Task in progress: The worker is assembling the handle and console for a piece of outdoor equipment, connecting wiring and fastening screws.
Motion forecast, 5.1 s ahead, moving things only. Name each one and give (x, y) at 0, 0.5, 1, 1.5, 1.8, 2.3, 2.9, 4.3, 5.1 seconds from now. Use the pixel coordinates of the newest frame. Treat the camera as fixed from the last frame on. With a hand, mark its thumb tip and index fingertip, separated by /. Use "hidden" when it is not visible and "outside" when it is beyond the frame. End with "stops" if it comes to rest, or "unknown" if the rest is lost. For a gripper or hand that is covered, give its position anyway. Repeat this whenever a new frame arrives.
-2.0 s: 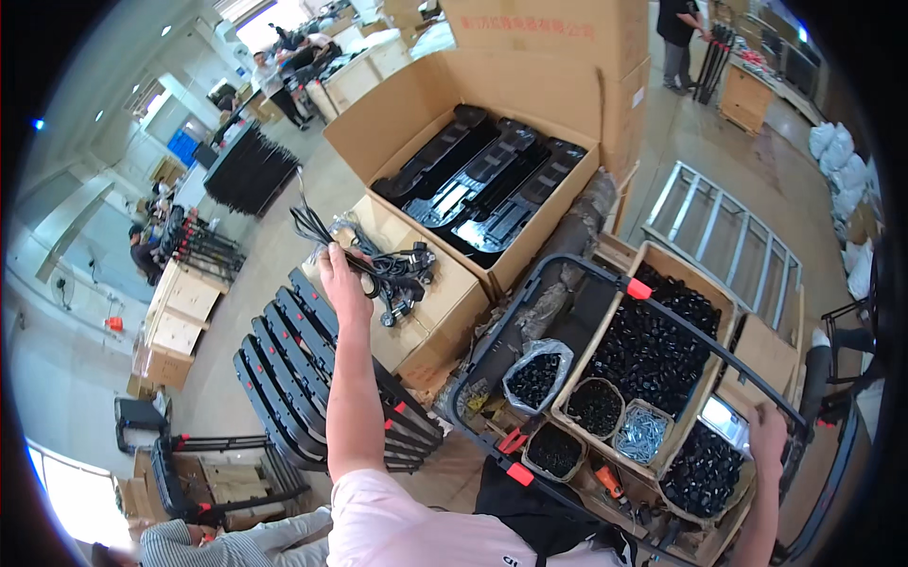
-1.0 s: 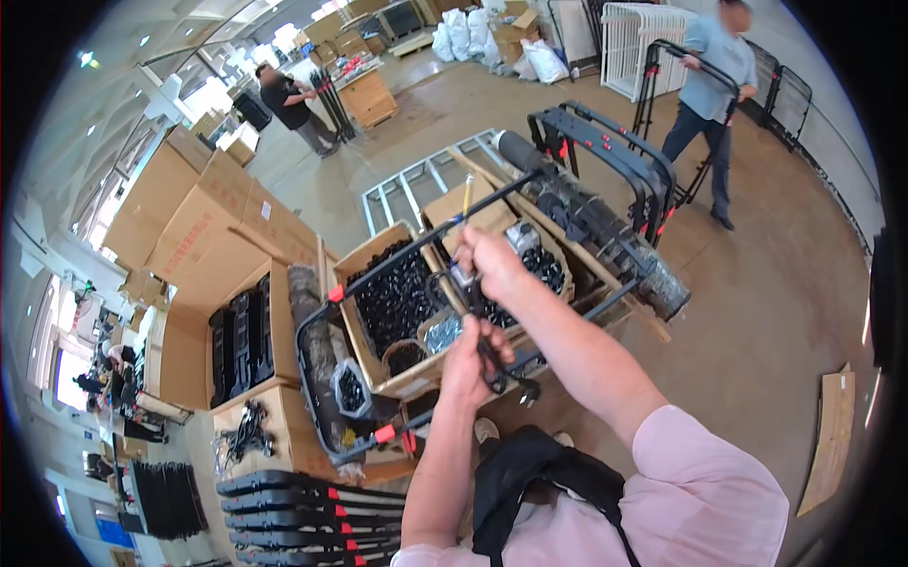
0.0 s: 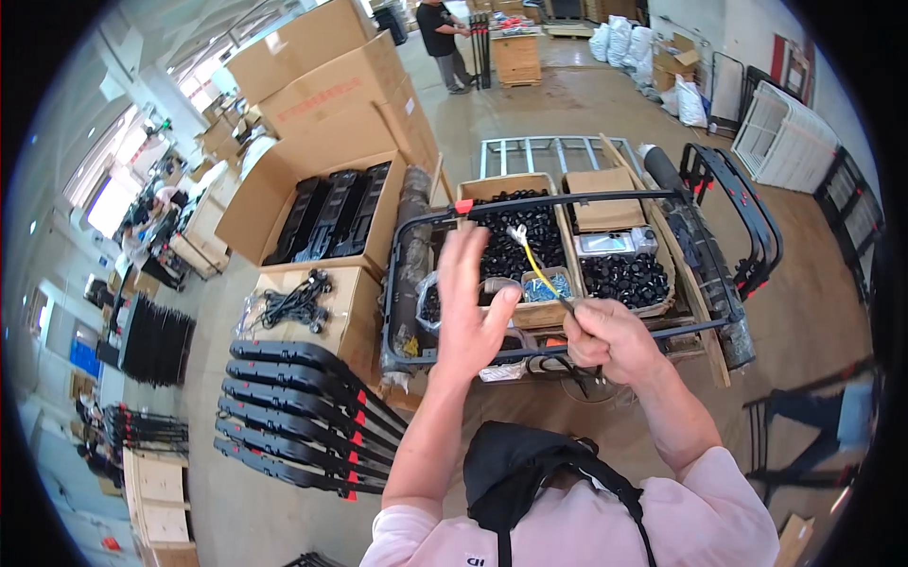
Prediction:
black power cord with coloured wire ends: (585, 357) (552, 401) (494, 425) (457, 425) (449, 410) (443, 404) (440, 401) (436, 400) (423, 356)
left hand: (505, 286)/(486, 245) (476, 349)/(492, 328) (470, 392)/(479, 395) (446, 408)/(455, 404) (432, 387)/(442, 389) (433, 379)/(443, 385) (430, 379)/(440, 384) (442, 421)/(453, 427) (425, 392)/(435, 390)
right hand: (586, 303)/(579, 337) (552, 373)/(559, 401) (493, 408)/(497, 425) (457, 416)/(462, 429) (447, 414)/(451, 425) (443, 410)/(447, 420) (436, 409)/(441, 419) (434, 350)/(451, 355) (424, 288)/(426, 300)

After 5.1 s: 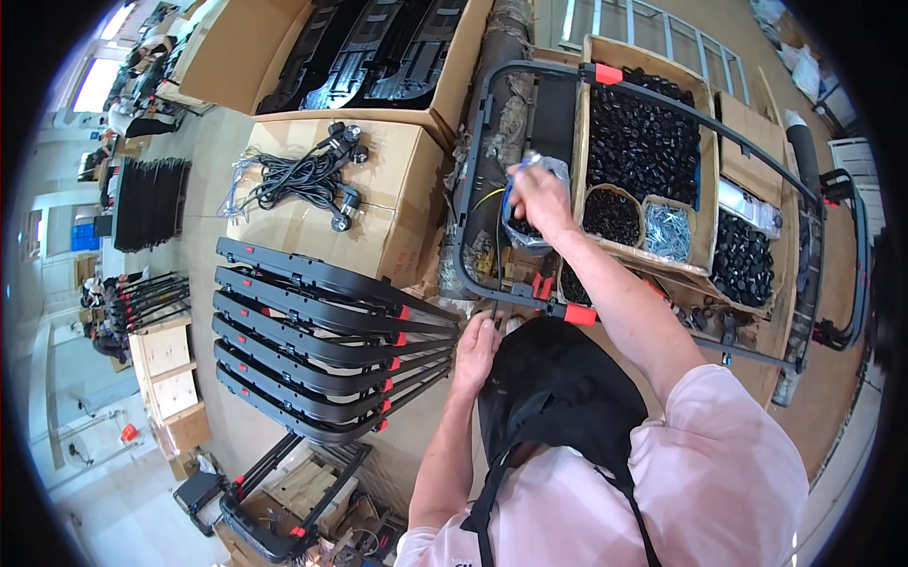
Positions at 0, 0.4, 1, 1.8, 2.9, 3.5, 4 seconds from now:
black power cord with coloured wire ends: (498, 276) (495, 272) (498, 272) (507, 278) (504, 312) (501, 310) (491, 320)
small black cord clip: hidden hidden hidden (555, 167) (518, 318) (502, 321) hidden
left hand: (491, 324)/(502, 319) (497, 306)/(506, 310) (502, 298)/(509, 295) (509, 306)/(517, 307) (500, 304)/(504, 309) (497, 313)/(501, 322) (494, 327)/(502, 319)
right hand: (517, 177)/(512, 191) (486, 219)/(496, 232) (550, 183)/(548, 179) (557, 169)/(564, 177) (524, 320)/(523, 322) (510, 321)/(508, 319) (493, 319)/(491, 311)

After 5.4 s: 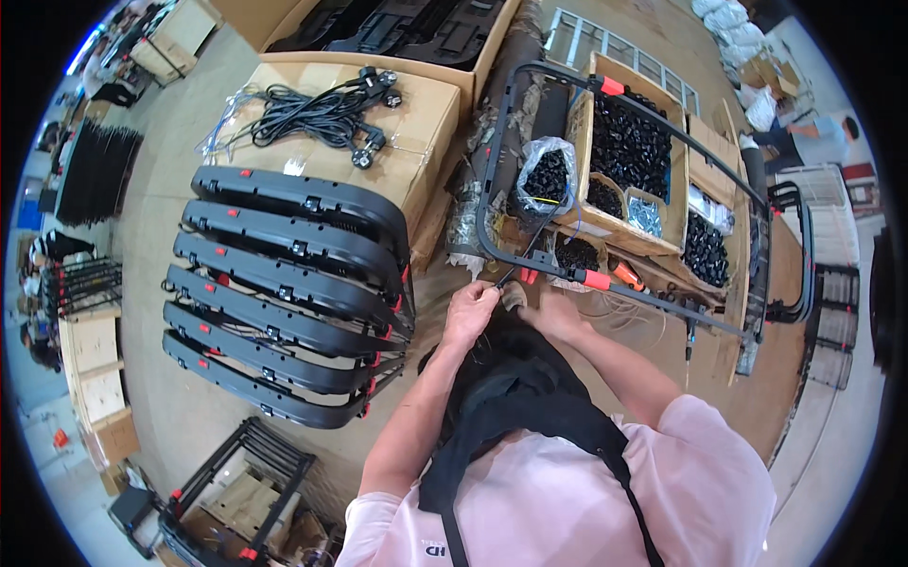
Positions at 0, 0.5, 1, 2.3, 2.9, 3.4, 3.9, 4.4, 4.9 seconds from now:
black power cord with coloured wire ends: (502, 281) (506, 288) (509, 281) (506, 231) (504, 257) (505, 268) (540, 270) (569, 175) (569, 175)
red-handled pliers: (529, 272) (535, 296) (523, 314) (513, 297) (518, 300) (535, 300) (532, 275) stops
black vented plastic console cover: (390, 23) (390, 23) (390, 23) (390, 23) (390, 23) (390, 23) (390, 23) (409, 8) outside
left hand: (494, 290)/(497, 294) (506, 286)/(512, 290) (504, 283)/(510, 288) (537, 221)/(516, 223) (533, 215)/(514, 218) (533, 214)/(515, 219) (542, 228)/(523, 237) (387, 50)/(377, 40) outside/(384, 3)
right hand: (521, 308)/(534, 291) (522, 313)/(527, 315) (526, 338)/(535, 302) (506, 323)/(525, 281) (497, 329)/(519, 278) (523, 319)/(529, 313) (549, 283)/(543, 273) (556, 341)/(554, 338) (621, 257)/(617, 250)

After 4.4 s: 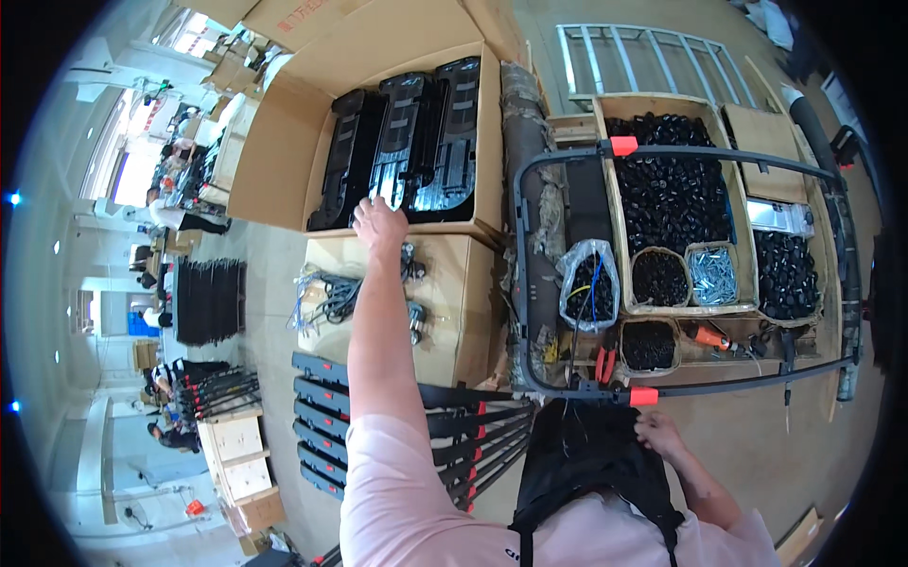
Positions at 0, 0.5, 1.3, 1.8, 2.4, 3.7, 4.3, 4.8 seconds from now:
black vented plastic console cover: (397, 142) (356, 147) (555, 276) (545, 274) stops
orange pneumatic screwdriver: (712, 339) (712, 339) (712, 339) (712, 339) (713, 339) (805, 404) (741, 351) (643, 285)
handful of small black screws: hidden hidden hidden hidden hidden (678, 343) (641, 345) (590, 315)
left hand: (392, 211)/(379, 203) (356, 193)/(351, 197) (541, 372)/(517, 344) (655, 349)/(661, 343) (623, 358)/(631, 353) (681, 312)/(692, 332) (629, 316)/(647, 312) (567, 292)/(591, 282)
right hand: (635, 427)/(637, 420) (649, 378)/(647, 369) (574, 313)/(585, 294) (694, 386)/(688, 395) (697, 325)/(691, 334) (774, 399)/(800, 357) (708, 358)/(720, 317) (616, 302)/(618, 252)

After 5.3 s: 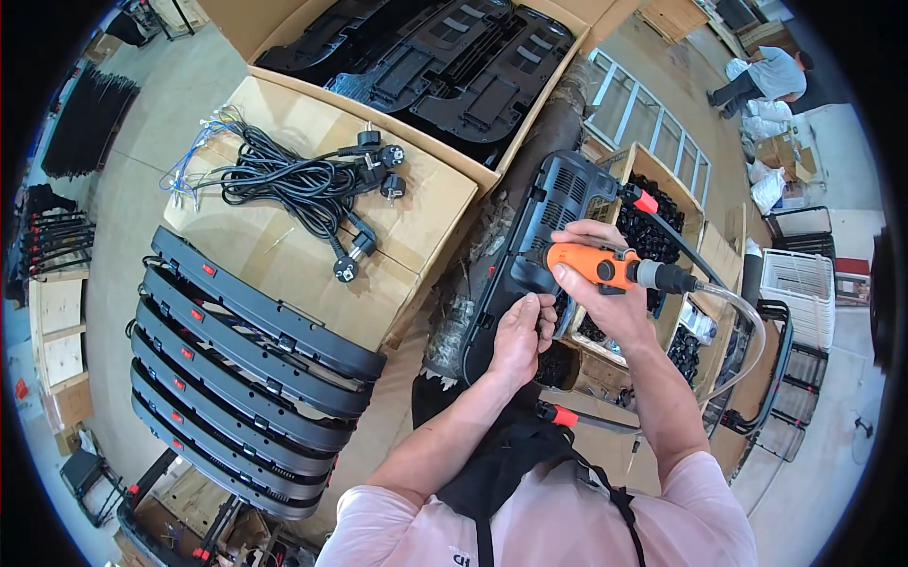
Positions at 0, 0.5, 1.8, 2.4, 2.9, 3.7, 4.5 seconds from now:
orange pneumatic screwdriver: (599, 266) (579, 262) (642, 408) (628, 467) (587, 450) (573, 447) (557, 446)
handful of small black screws: (541, 326) (543, 325) (535, 388) (545, 443) (517, 443) (513, 418) (506, 415)
left hand: (532, 295)/(551, 301) (535, 295)/(553, 303) (527, 355)/(549, 355) (542, 422)/(558, 418) (524, 426)/(531, 419) (511, 394)/(523, 401) (500, 392)/(515, 395)
right hand: (559, 271)/(572, 230) (543, 269)/(552, 230) (609, 409)/(625, 372) (598, 465)/(613, 434) (561, 443)/(569, 421) (549, 442)/(555, 418) (533, 441)/(539, 414)

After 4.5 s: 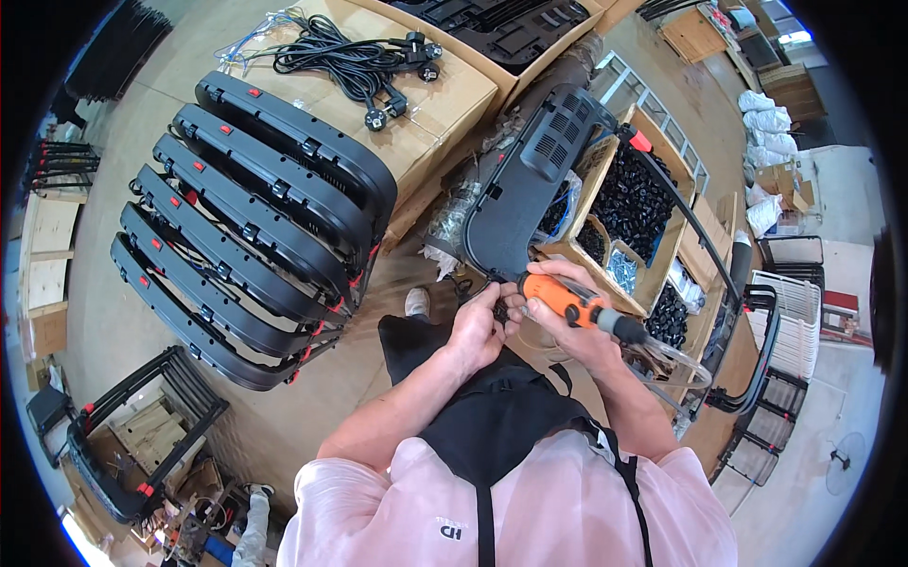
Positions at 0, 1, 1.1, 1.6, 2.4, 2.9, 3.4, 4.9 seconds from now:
orange pneumatic screwdriver: (565, 301) (581, 280) (592, 275) (592, 263) (540, 222) (532, 218) (662, 189) (657, 110)
handful of small black screws: (501, 310) (488, 312) (487, 300) (496, 262) (502, 280) (485, 275) (549, 197) (608, 171)
left hand: (497, 282)/(512, 288) (492, 282)/(506, 284) (489, 270)/(502, 273) (488, 230)/(503, 237) (504, 247)/(518, 252) (482, 245)/(495, 252) (540, 164)/(553, 173) (611, 150)/(617, 156)
right hand: (536, 307)/(544, 272) (546, 287)/(557, 247) (555, 281)/(568, 239) (555, 269)/(569, 227) (511, 225)/(515, 196) (502, 223)/(504, 195) (626, 191)/(637, 156) (642, 115)/(641, 105)

